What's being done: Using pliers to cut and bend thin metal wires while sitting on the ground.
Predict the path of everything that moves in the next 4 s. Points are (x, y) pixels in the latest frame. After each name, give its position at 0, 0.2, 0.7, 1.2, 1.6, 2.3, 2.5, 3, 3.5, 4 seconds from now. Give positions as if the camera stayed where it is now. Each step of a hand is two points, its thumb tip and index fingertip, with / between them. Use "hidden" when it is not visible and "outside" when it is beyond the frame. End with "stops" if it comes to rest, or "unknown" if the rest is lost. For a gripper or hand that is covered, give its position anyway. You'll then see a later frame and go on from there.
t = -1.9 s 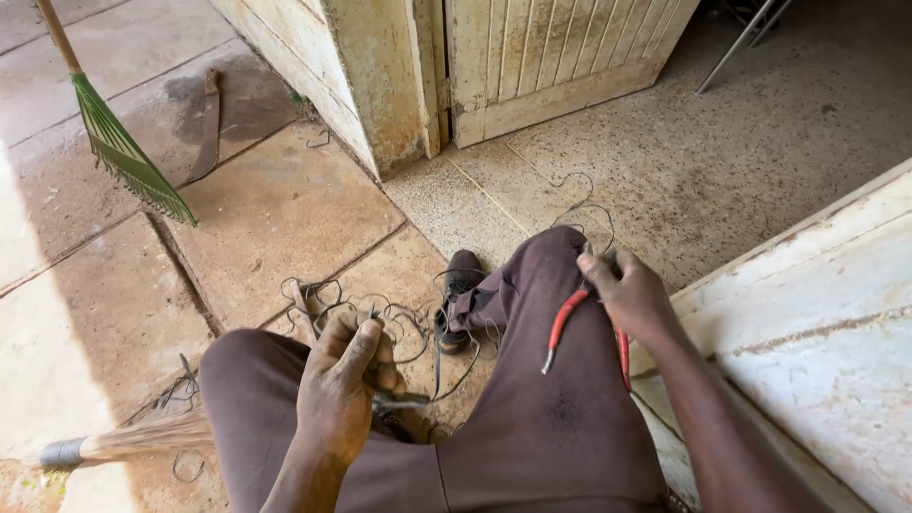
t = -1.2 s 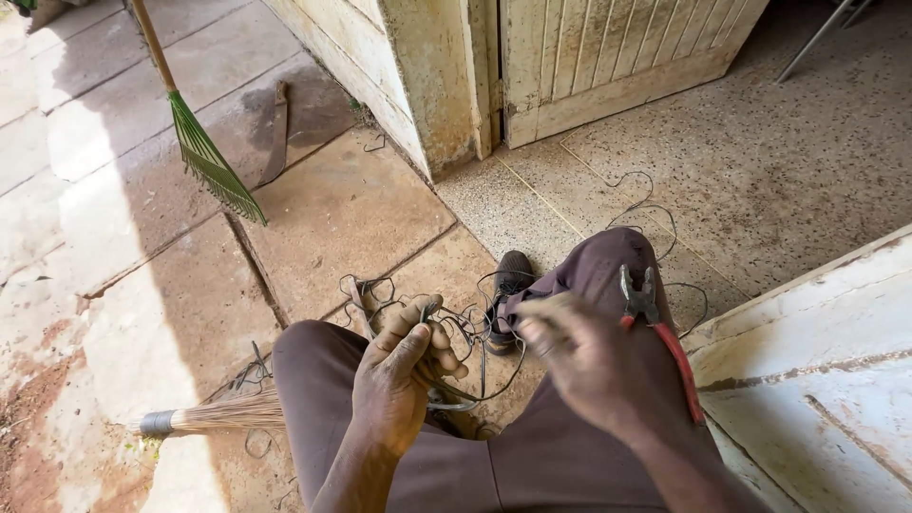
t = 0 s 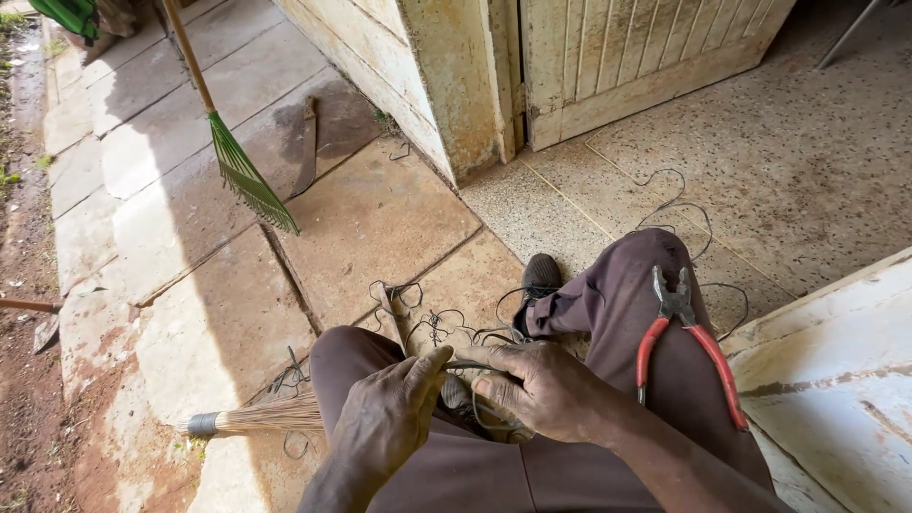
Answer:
bundle of thin dark wire: (465, 370) (462, 373) (463, 378) (468, 381) (473, 370) (474, 374) (442, 370) (448, 367) (456, 373) (452, 388)
left hand: (441, 377)/(446, 351) (441, 390)/(451, 364) (438, 391)/(452, 399) (437, 392)/(453, 399) (459, 399)/(455, 351) (448, 396)/(489, 400) (408, 378)/(452, 357) (440, 372)/(437, 339) (463, 391)/(449, 355) (462, 406)/(452, 383)
right hand: (480, 386)/(453, 353) (480, 377)/(469, 363) (492, 369)/(478, 358) (492, 376)/(500, 361) (495, 352)/(498, 355) (499, 352)/(495, 361) (477, 362)/(464, 388) (460, 398)/(461, 407) (477, 368)/(475, 363) (459, 398)/(467, 388)

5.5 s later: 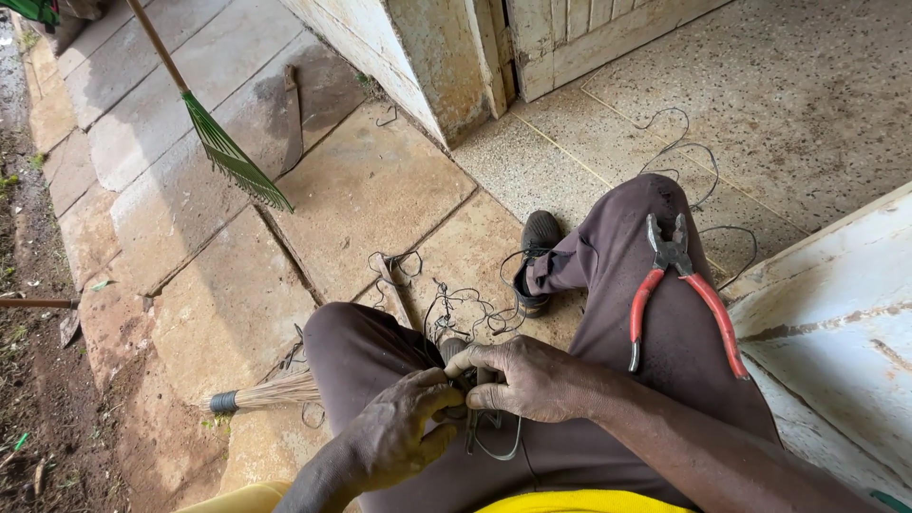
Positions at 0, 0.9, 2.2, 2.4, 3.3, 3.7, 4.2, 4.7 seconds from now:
bundle of thin dark wire: (473, 399) (463, 370) (463, 390) (458, 387) (448, 385) (454, 386) (475, 364) (470, 344)
left hand: (456, 423)/(457, 408) (449, 383)/(449, 392) (453, 374)/(451, 380) (441, 376)/(447, 371) (442, 386)/(445, 367) (451, 394)/(457, 378) (468, 393)/(476, 364) (454, 351)/(452, 329)
right hand: (480, 402)/(452, 380) (464, 384)/(467, 376) (470, 402)/(472, 403) (467, 394)/(462, 393) (460, 401)/(446, 388) (473, 409)/(459, 364) (476, 395)/(465, 358) (467, 357)/(470, 336)

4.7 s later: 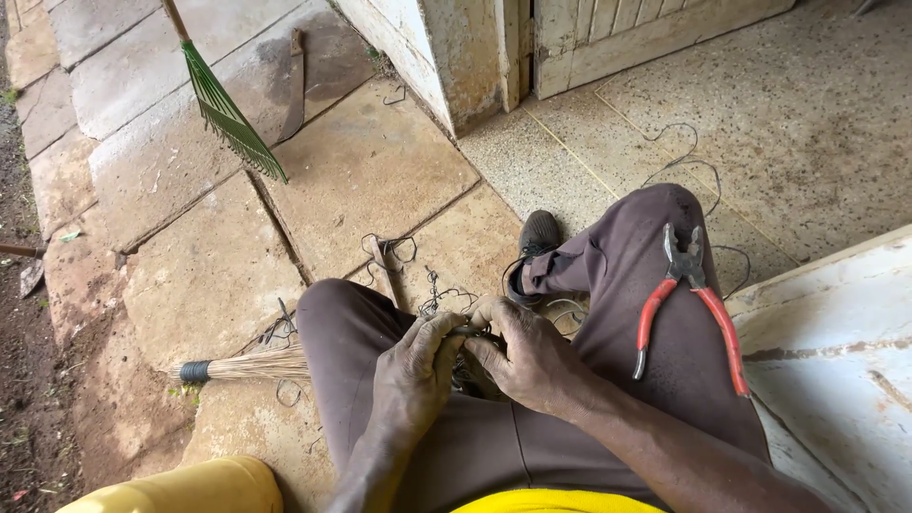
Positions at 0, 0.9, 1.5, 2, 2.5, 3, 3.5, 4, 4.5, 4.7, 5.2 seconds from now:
bundle of thin dark wire: (475, 335) (475, 306) (462, 322) (461, 334) (457, 314) (455, 321) (466, 326) (468, 323) (472, 315) (474, 314) (468, 325)
left hand: (458, 340)/(459, 317) (455, 317)/(465, 306) (451, 315)/(465, 322) (450, 326)/(471, 327) (441, 304)/(448, 303) (436, 312)/(442, 310) (463, 330)/(471, 335) (456, 340)/(457, 341) (480, 362)/(449, 307) (482, 357)/(451, 316) (496, 358)/(462, 311)
right hand: (470, 347)/(475, 327) (475, 312)/(484, 304) (471, 329)/(493, 319) (469, 342)/(494, 331) (463, 348)/(480, 318) (471, 330)/(495, 346) (491, 324)/(494, 353) (489, 325)/(501, 357) (492, 318)/(494, 349) (493, 320)/(486, 348) (492, 333)/(478, 355)

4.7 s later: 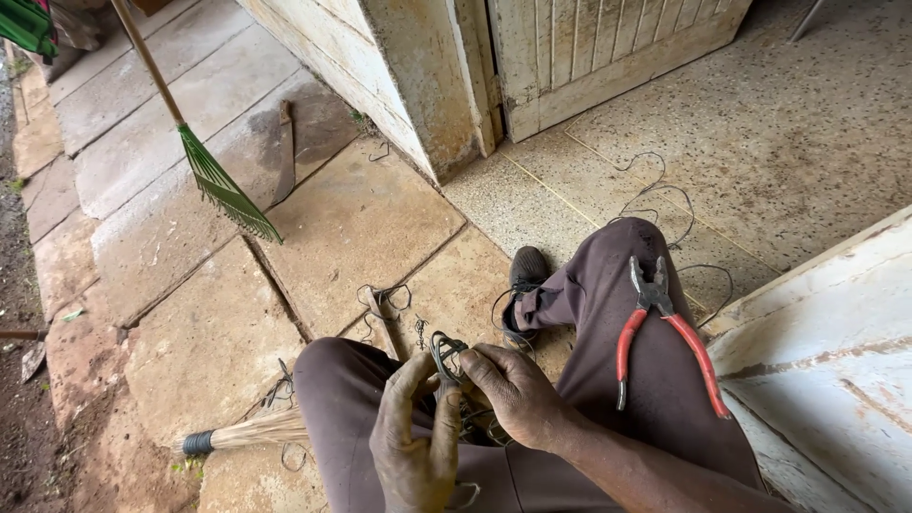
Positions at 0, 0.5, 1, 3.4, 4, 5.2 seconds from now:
bundle of thin dark wire: (447, 356) (443, 367) (439, 393) (426, 464) (431, 404) (462, 348)
left hand: (458, 398)/(423, 361) (472, 398)/(435, 355) (465, 422)/(428, 405) (411, 484)/outside (448, 451)/(421, 361) (449, 363)/(470, 352)
right hand: (467, 360)/(464, 389) (467, 373)/(456, 396) (467, 430)/(472, 422) (445, 473)/(451, 483) (470, 393)/(470, 423) (462, 372)/(438, 367)

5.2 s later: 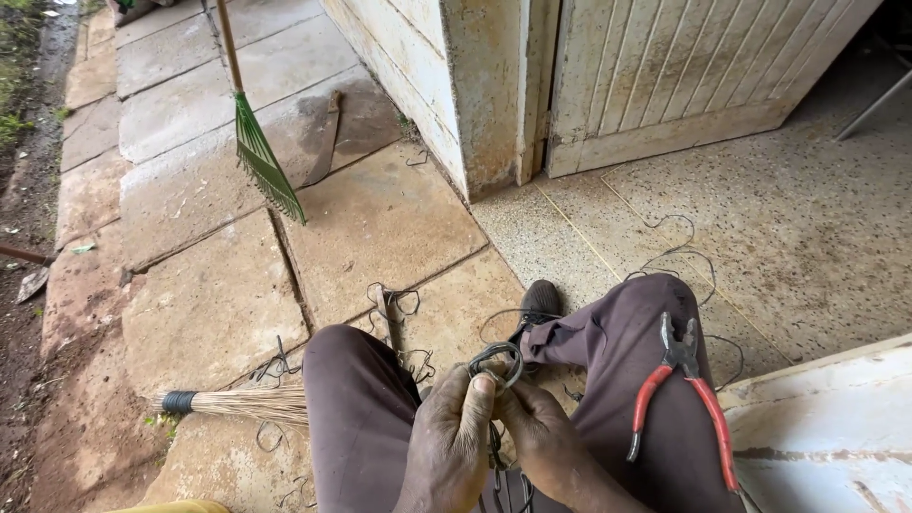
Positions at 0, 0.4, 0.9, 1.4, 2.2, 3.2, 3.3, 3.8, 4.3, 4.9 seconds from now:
red-handled pliers: (680, 365) (680, 365) (680, 365) (680, 365) (632, 418) (585, 460) (584, 460) (579, 453) (577, 449) (569, 447)
bundle of thin dark wire: (496, 368) (480, 374) (499, 414) (497, 394) (502, 394) (505, 403) (505, 402) (504, 401) (502, 391) (497, 386)
left hand: (486, 381)/(504, 373) (467, 375)/(473, 397) (506, 429)/(497, 450) (487, 384)/(477, 404) (491, 389)/(488, 356) (498, 417)/(502, 403) (500, 413)/(501, 398) (500, 413)/(505, 393) (497, 400)/(503, 384) (484, 401)/(492, 383)
right hand: (492, 391)/(465, 381) (516, 382)/(507, 350) (518, 389)/(511, 410) (641, 382)/(666, 373) (658, 472)/(621, 478) (638, 501)/outside (638, 497)/outside (634, 485)/(588, 501) (628, 499)/(589, 506) (596, 482)/(564, 494)

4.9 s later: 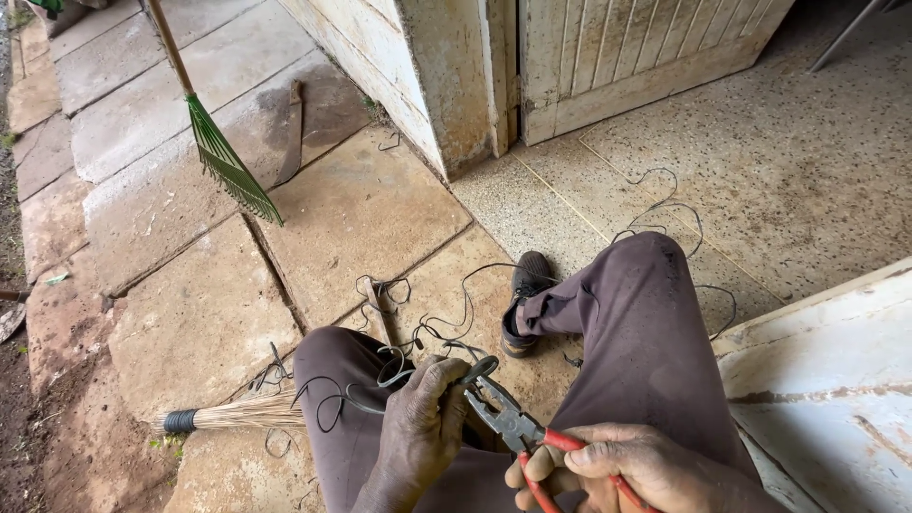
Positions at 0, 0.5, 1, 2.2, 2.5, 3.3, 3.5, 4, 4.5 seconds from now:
red-handled pliers: (527, 436) (525, 435) (532, 433) (446, 412) (409, 407) (405, 424) (408, 429) (419, 434) (432, 426)
bundle of thin dark wire: (473, 372) (464, 379) (464, 368) (388, 371) (362, 368) (356, 377) (361, 381) (368, 381) (372, 379)
left hand: (462, 389)/(468, 370) (456, 391)/(459, 376) (459, 380)/(460, 361) (372, 377)/(388, 346) (343, 373)/(353, 350) (356, 391)/(366, 389) (358, 394)/(371, 388) (356, 390)/(370, 377) (377, 387)/(386, 372)
right hand: (576, 458)/(545, 474) (574, 454)/(540, 471) (582, 456)/(546, 472) (479, 431)/(444, 435) (445, 439)/(411, 438) (455, 457)/(411, 459) (459, 463)/(414, 462) (463, 469)/(425, 461) (461, 440)/(433, 454)

